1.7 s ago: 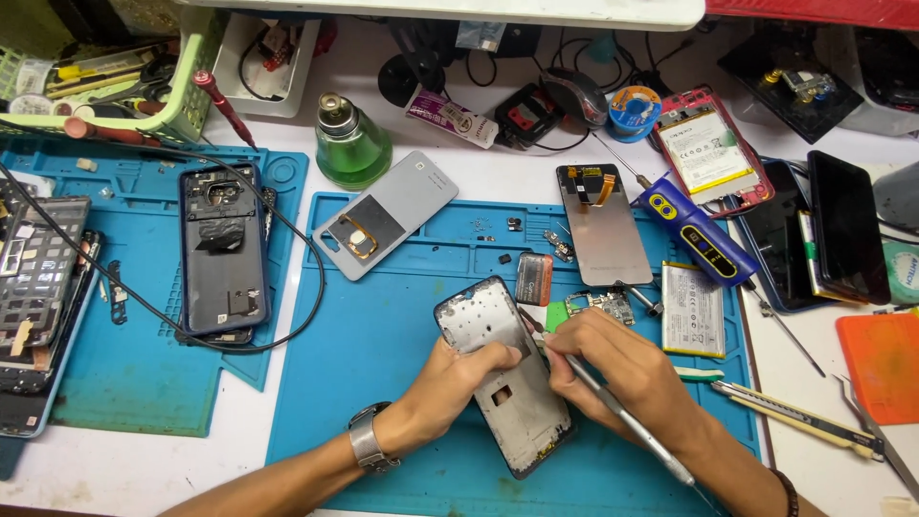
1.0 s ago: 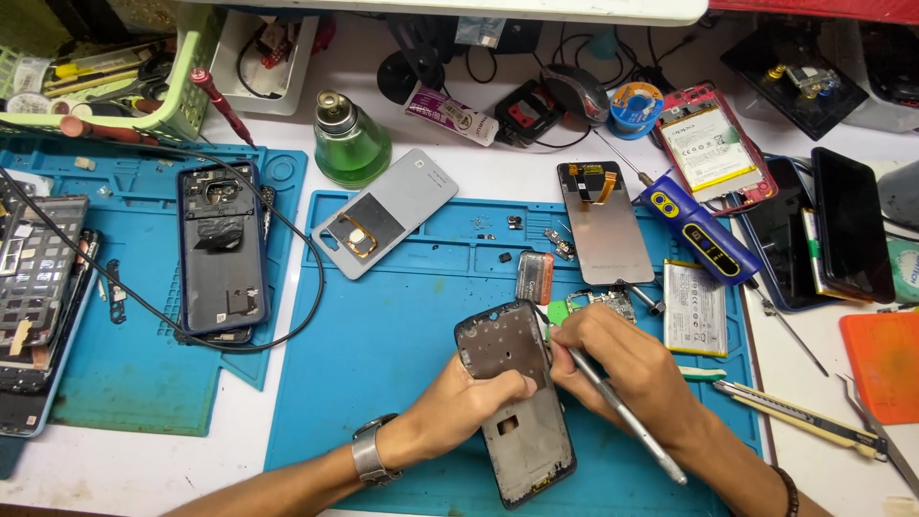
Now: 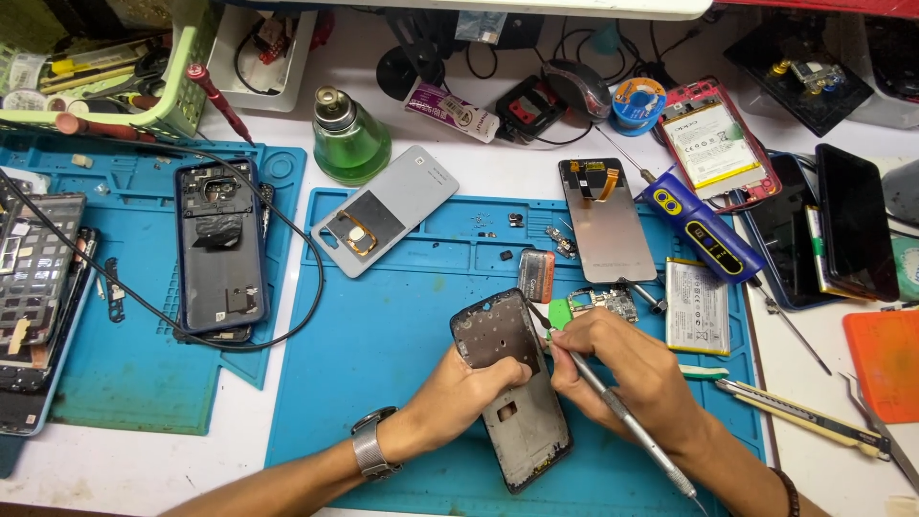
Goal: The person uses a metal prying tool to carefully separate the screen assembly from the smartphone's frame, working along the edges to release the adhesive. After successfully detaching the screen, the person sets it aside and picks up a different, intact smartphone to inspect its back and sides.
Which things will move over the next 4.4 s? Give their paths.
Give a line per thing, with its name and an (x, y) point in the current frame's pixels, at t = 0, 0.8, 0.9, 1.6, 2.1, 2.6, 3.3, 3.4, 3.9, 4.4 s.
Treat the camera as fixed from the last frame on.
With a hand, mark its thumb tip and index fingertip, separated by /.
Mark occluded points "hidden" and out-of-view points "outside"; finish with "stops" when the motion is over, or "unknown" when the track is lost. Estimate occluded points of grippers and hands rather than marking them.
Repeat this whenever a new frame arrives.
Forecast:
gray metal phone frame: (511, 389) (512, 391) (511, 392) (513, 396) (510, 385) (512, 384) (492, 363) (495, 367) (499, 371) (485, 354)
slim silver prying knife: (617, 408) (611, 407) (610, 409) (616, 409) (608, 410) (604, 417) (607, 421) (603, 415) (607, 423) (609, 422)
left hand: (528, 364)/(505, 373) (528, 364)/(508, 368) (529, 365)/(508, 374) (531, 370)/(508, 374) (525, 358)/(509, 364) (527, 357)/(516, 361) (510, 338)/(479, 351) (514, 342)/(487, 354) (516, 348)/(483, 358) (503, 330)/(474, 349)
right hand: (550, 357)/(559, 350) (550, 353)/(557, 348) (553, 357)/(564, 357) (557, 353)/(568, 356) (546, 356)/(553, 352) (547, 355)/(557, 361) (548, 365)/(558, 371) (543, 362)/(550, 360) stops

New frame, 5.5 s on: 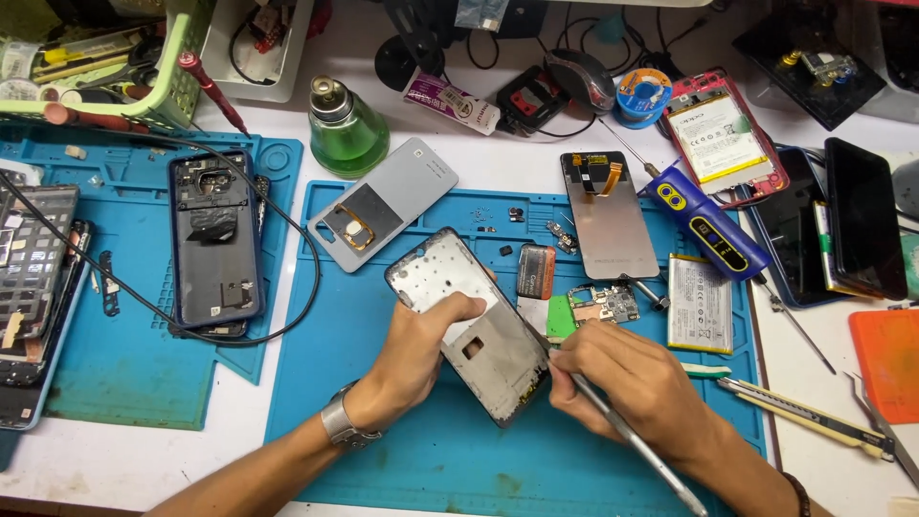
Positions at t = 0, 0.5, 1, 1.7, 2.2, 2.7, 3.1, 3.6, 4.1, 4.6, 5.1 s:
gray metal phone frame: (468, 326) (474, 338) (456, 312) (439, 265) (426, 265) (433, 267) (449, 291) (496, 340) (490, 340) (500, 363) (502, 361)
slim silver prying knife: (616, 422) (609, 422) (625, 431) (629, 379) (474, 439) stops
green and white toothbrush: (704, 369) (704, 369) (704, 369) (704, 369) (587, 348) (606, 331) (594, 353) (616, 323) (674, 276) (607, 294) (603, 309)
left hand: (480, 297)/(475, 301) (487, 311)/(489, 309) (461, 287)/(479, 262) (453, 251)/(451, 209) (433, 238)/(430, 196) (449, 244)/(459, 225) (464, 262)/(483, 250) (494, 312)/(527, 319) (485, 311)/(517, 305) (452, 271)/(554, 303) (457, 270)/(553, 308)
right hand: (552, 371)/(561, 372) (545, 370)/(556, 368) (564, 372)/(573, 387) (577, 326)/(561, 300) (575, 371)/(577, 338) (597, 349)/(564, 315) (587, 367)/(531, 360) (602, 336)/(563, 324) (645, 270)/(635, 242) (597, 299)/(569, 271) (590, 321)/(557, 291)

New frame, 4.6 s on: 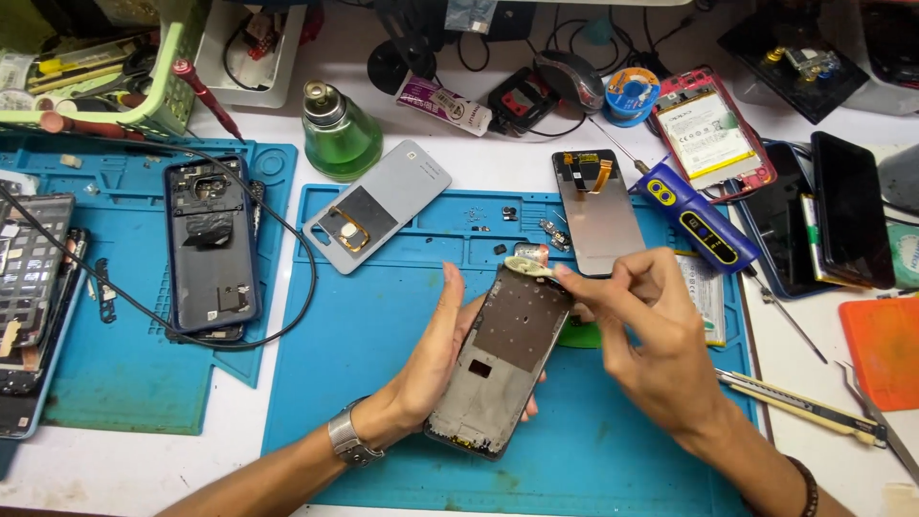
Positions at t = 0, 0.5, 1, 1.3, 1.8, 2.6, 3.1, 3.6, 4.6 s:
gray metal phone frame: (498, 359) (500, 357) (474, 313) (456, 289) (364, 200) (404, 182) (401, 190) (407, 192) (432, 197)
green and white toothbrush: (603, 290) (599, 305) (588, 312) (578, 317) (595, 305) (581, 340) (593, 349) stops
screen assembly with orange flex cable: (599, 211) (599, 211) (599, 211) (599, 211) (599, 211) (599, 211) (600, 217) (592, 198) (396, 178)
left hand: (450, 268)/(551, 300) (456, 267)/(550, 305) (420, 241)/(530, 271) (407, 227)/(467, 227) (337, 168)/(358, 118) (422, 226)/(401, 169) (401, 232)/(388, 178) (412, 230)/(391, 160) (402, 225)/(373, 150)
right hand: (594, 296)/(566, 268) (587, 318)/(554, 287) (582, 332)/(550, 306) (582, 336)/(550, 301) (603, 331)/(573, 280) (573, 355)/(565, 319) (574, 271)/(647, 201) (599, 263)/(658, 216) (566, 212)/(557, 202)

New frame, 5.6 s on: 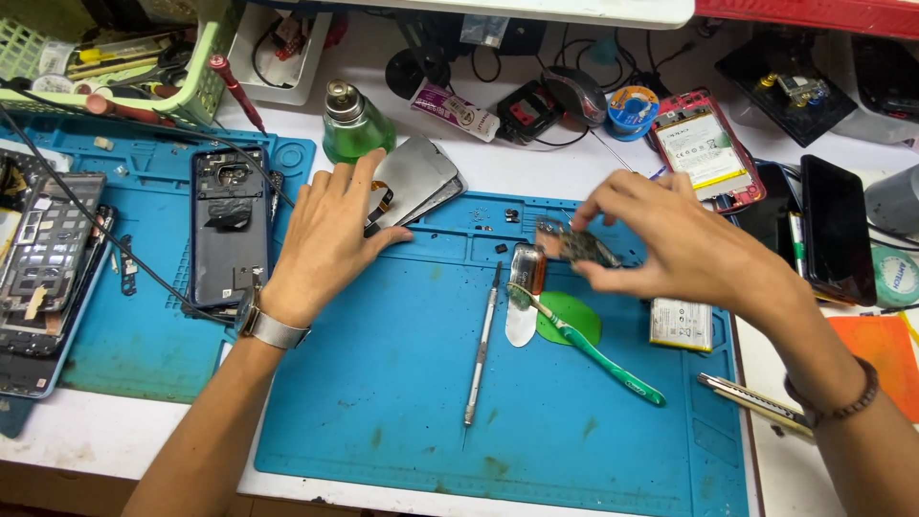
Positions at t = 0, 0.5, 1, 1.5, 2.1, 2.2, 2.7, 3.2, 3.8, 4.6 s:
screen assembly with orange flex cable: (412, 180) (394, 202) (384, 195) stops
phone circuit board: (574, 246) (423, 165) stops
red opened phone with white battery: (704, 151) (704, 151) (704, 151) (704, 151) (707, 142) (719, 136) (627, 123) (523, 164) stops
intact dark navy smartphone: (837, 227) (837, 227) (837, 227) (837, 227) (837, 227) (837, 227) (837, 227) (837, 227) (837, 227) outside
left hand: (410, 235)/(383, 158) (396, 239)/(375, 149) (431, 243)/(386, 148) (495, 264)/(500, 221) (488, 276)/(489, 237) (488, 277)/(488, 239) (484, 276)/(484, 238) (473, 269)/(475, 232) (490, 271)/(493, 241) (864, 199)/(817, 192)
right hand: (579, 277)/(585, 239) (420, 189)/(444, 166) (709, 184)/(771, 231) (793, 200)/(797, 195) (692, 162)/(745, 120) (713, 145)/(754, 119) (641, 128)/(647, 89) (527, 161)/(532, 135) (846, 220)/(840, 213) (824, 252)/(914, 219)

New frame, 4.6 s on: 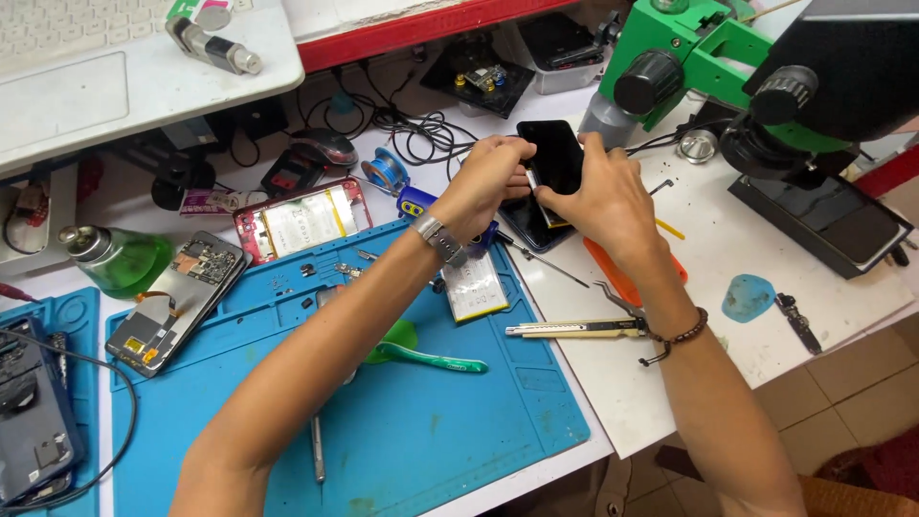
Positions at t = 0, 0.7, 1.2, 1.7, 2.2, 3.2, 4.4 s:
green and white toothbrush: (414, 356) (414, 356) (414, 356) (414, 356) (414, 356) (386, 326) (368, 324)
intact dark navy smartphone: (553, 165) (512, 169) (377, 247) (187, 350) (193, 417) (77, 386) (50, 386)
flat steel pry blade with orange edge: (329, 297) (329, 297) (329, 297) (329, 297) (329, 297) (329, 297) (270, 359)
left hand: (534, 145)/(524, 150) (496, 165)/(483, 162) (375, 170)/(485, 211) (178, 285)/(285, 280) (300, 380)/(305, 342) (60, 307)/(215, 281) outside/(158, 268)
right hand: (537, 194)/(584, 143) (582, 131)/(582, 140) (511, 168)/(517, 170) (379, 291)/(373, 294) (335, 334)/(325, 306) (369, 333)/(357, 306) (280, 380)/(297, 386)

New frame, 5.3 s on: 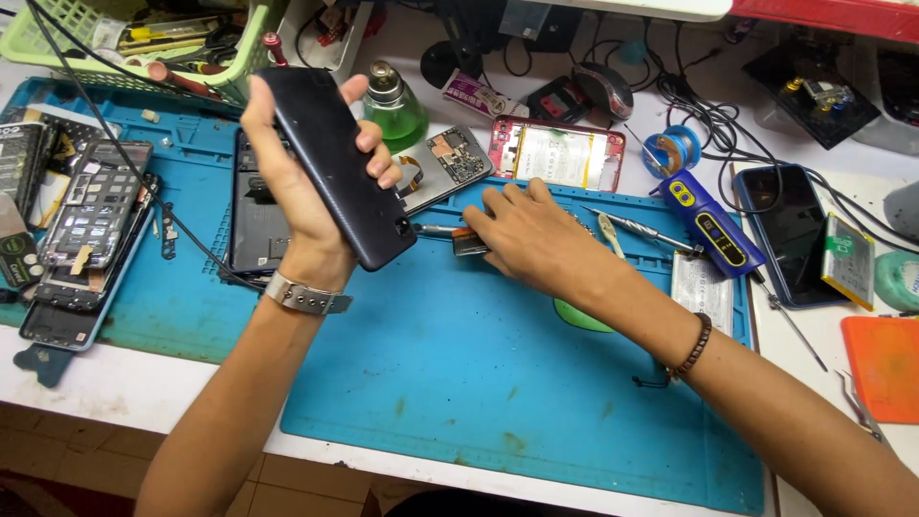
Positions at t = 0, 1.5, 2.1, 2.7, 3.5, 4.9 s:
slim silver prying knife: (434, 230) (531, 225) stops
intact dark navy smartphone: (335, 167) (472, 269) (473, 270) (479, 278) (487, 279) (525, 333)
green plastic pry card: (583, 316) (583, 316) (583, 316) (585, 300) (577, 302) (596, 265)
flat steel pry blade with orange edge: (471, 241) (529, 203) stops
left hand: (251, 93)/(368, 87) (497, 205)/(464, 206) (518, 218)/(462, 211) (515, 214)/(474, 220) (487, 209)/(467, 197) (554, 275)/(555, 279)
right hand: (487, 250)/(481, 222) (507, 340)/(486, 302) (500, 343)/(492, 322) (569, 318)/(574, 263) (551, 291)/(543, 298) (579, 249)/(578, 256)

